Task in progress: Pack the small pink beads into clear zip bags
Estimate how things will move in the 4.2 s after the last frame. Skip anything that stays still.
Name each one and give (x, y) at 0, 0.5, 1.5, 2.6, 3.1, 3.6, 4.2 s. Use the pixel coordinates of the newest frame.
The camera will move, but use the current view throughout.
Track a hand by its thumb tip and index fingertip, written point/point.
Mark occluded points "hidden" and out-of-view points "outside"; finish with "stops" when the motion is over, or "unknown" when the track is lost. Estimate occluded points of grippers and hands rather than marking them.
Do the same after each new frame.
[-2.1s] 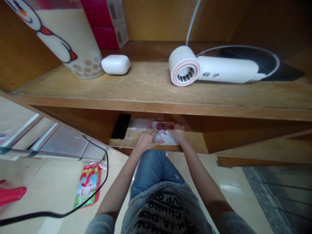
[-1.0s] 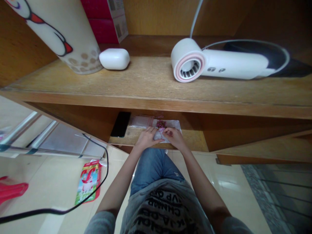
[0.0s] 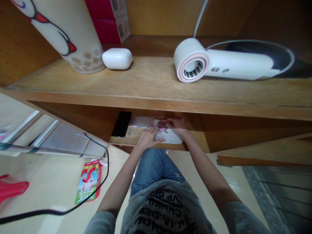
clear zip bag: (161, 134) (161, 134) (161, 135) (162, 134) (168, 131) stops
left hand: (164, 141)/(159, 133) (164, 141)/(159, 133) (164, 141)/(159, 133) (164, 139)/(161, 130) (171, 136)/(170, 127) (164, 124)/(168, 122) (163, 125)/(166, 125)
right hand: (167, 122)/(166, 122) (169, 124)/(168, 124) (168, 132)/(167, 132) (169, 131)/(169, 132) (173, 128)/(171, 126) (171, 131)/(170, 130) (173, 132)/(174, 132)

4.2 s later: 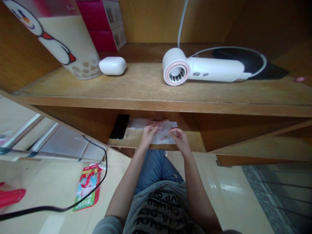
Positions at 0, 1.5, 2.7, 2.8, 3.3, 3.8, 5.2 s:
clear zip bag: (163, 131) (164, 133) (166, 134) (166, 135) (166, 135) (167, 138) (158, 117)
left hand: (159, 125)/(162, 126) (160, 127)/(161, 129) (163, 132)/(165, 131) (162, 131)/(164, 131) (163, 131)/(163, 132) (167, 134)/(164, 133) (140, 127)/(141, 126)
right hand: (169, 132)/(170, 132) (170, 131)/(169, 132) (170, 131)/(170, 133) (171, 131)/(170, 133) (169, 133)/(168, 134) (168, 134)/(167, 134) (160, 114)/(161, 113)

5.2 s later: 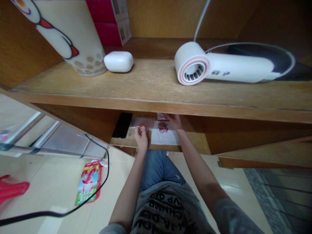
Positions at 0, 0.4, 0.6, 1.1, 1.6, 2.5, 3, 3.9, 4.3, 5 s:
clear zip bag: (144, 122) (144, 122) (144, 122) (145, 122) (148, 122) (158, 134) stops
left hand: (144, 127)/(144, 126) (143, 127)/(145, 128) (144, 127)/(145, 128) (156, 129)/(153, 115) (157, 129)/(155, 118) (165, 143)/(161, 129) stops

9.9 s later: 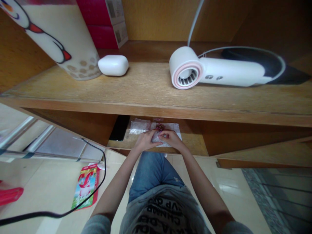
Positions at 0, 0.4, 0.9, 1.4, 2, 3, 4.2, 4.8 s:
right hand: (160, 136)/(158, 137) (164, 132)/(163, 132) (163, 134)/(162, 133) (161, 135)/(160, 134) (163, 139)/(162, 140) (162, 134)/(161, 133) (160, 137)/(159, 133) (160, 137)/(159, 139)

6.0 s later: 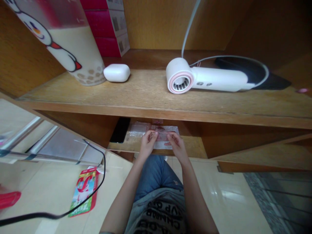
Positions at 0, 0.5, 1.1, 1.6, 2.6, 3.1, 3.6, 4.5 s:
clear zip bag: (162, 136) (163, 138) (164, 139) (164, 141) (164, 139) (161, 127) (158, 122) (157, 122)
left hand: (157, 133)/(158, 135) (157, 133)/(158, 135) (161, 136)/(161, 137) (163, 138)/(162, 137) (160, 134)/(162, 135) (147, 129)/(148, 126) (135, 129)/(137, 136) (143, 128)/(140, 124)
right hand: (168, 135)/(165, 135) (169, 135)/(166, 137) (166, 136)/(165, 138) (166, 137)/(164, 138) (171, 136)/(169, 142) (164, 131)/(163, 132) (160, 116)/(161, 115) (179, 120)/(179, 117)

